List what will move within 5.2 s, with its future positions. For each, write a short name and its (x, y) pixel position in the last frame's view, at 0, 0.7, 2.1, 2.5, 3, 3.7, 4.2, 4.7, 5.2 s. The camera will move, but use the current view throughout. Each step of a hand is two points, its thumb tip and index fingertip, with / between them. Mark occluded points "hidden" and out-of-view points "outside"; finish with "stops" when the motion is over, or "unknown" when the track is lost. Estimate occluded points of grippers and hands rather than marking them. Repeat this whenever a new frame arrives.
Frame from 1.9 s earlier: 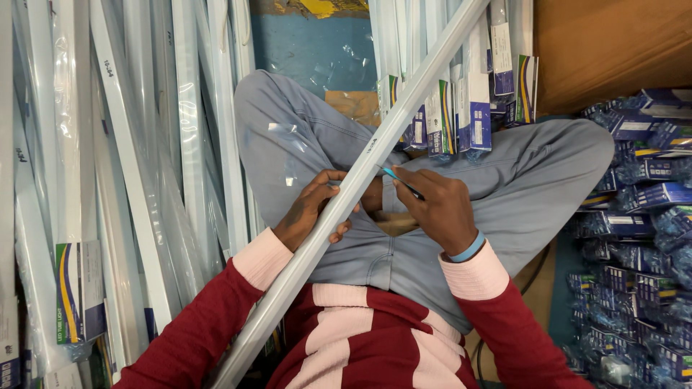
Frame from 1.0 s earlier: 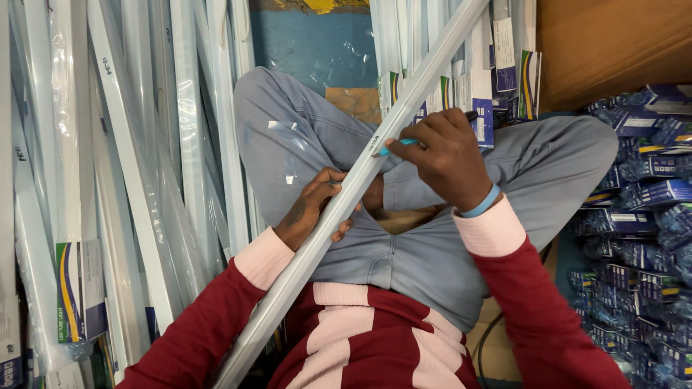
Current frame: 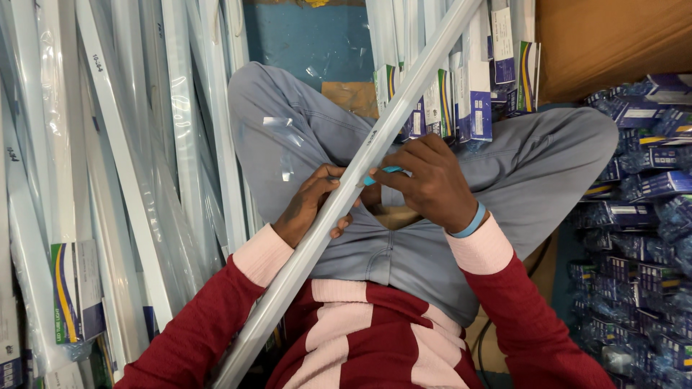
long white plastic-wrapped tube light: (374, 143) (375, 142) (392, 114) (389, 114) (385, 118) stops
blue utility knife: (387, 172) (402, 157) (385, 153) (382, 150) (380, 150) (385, 160) (383, 166) (374, 167) (387, 161)
left hand: (335, 179)/(349, 177) (335, 180)/(347, 177) (360, 171)/(354, 156) (360, 157)/(347, 164) (354, 157)/(347, 162) (360, 159)/(352, 156) (359, 159)/(354, 157) (345, 193)/(336, 153) (358, 196)/(350, 160)
right hand: (393, 173)/(375, 174) (407, 159)/(385, 160) (369, 159)/(376, 129) (369, 155)/(373, 129) (371, 156)/(371, 133) (389, 162)/(389, 152) (369, 163)/(366, 156) (358, 170)/(359, 169) (368, 161)/(364, 165)

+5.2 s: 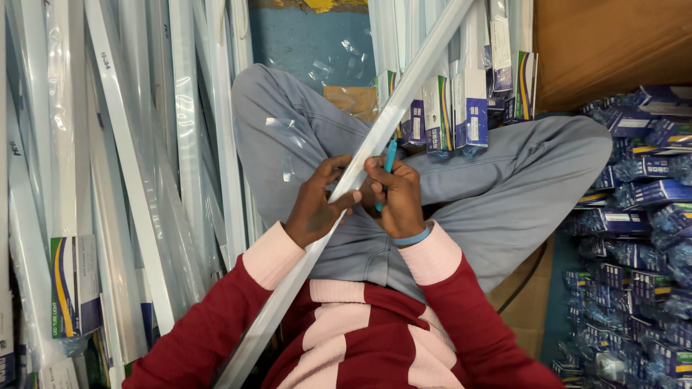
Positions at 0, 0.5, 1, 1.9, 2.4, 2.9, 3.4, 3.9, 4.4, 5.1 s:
long white plastic-wrapped tube light: (387, 121) (388, 123) (405, 116) (378, 136) (386, 129) (387, 129) (391, 132) (390, 123) (393, 119) (407, 88)
blue utility knife: (389, 162) (395, 162) (449, 168) (361, 229) (366, 230) (359, 251) (390, 190) (369, 200) (370, 195) (369, 190)
left hand: (359, 196)/(352, 160) (357, 176)/(358, 161) (348, 189)/(366, 189) (345, 191)/(355, 198) (349, 184)/(361, 184) (353, 184)/(362, 180) (348, 230)/(342, 201) (338, 228)/(334, 201) (326, 213)/(328, 203) (330, 212)/(324, 208)
right hand: (370, 161)/(367, 165) (377, 159)/(374, 162) (425, 172)/(426, 157) (376, 229)/(358, 225) (370, 240)/(367, 226) (360, 254)/(354, 247) (367, 198)/(384, 184) (347, 202)/(359, 181) (350, 200)/(355, 182) (344, 195)/(350, 180)

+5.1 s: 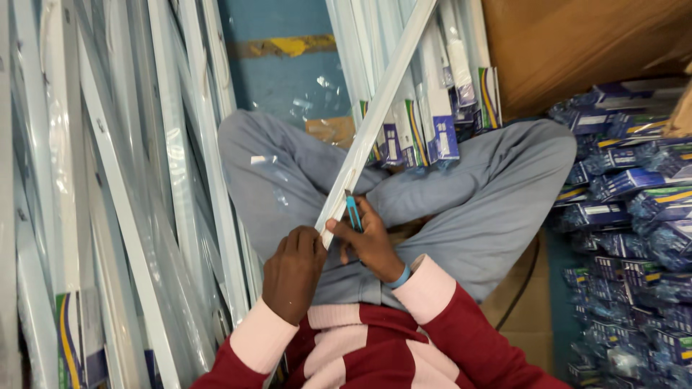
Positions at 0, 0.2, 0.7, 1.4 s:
long white plastic-wrapped tube light: (374, 117) (374, 113) (338, 111) (290, 21)
blue utility knife: (354, 214) (357, 210) (345, 181) (326, 198)
left hand: (319, 240)/(313, 237) (311, 233)/(307, 228) (298, 222)/(296, 215) outside
right hand: (330, 223)/(335, 208) (319, 222)/(342, 197) (298, 204)/(328, 177) (288, 222)/(295, 201)

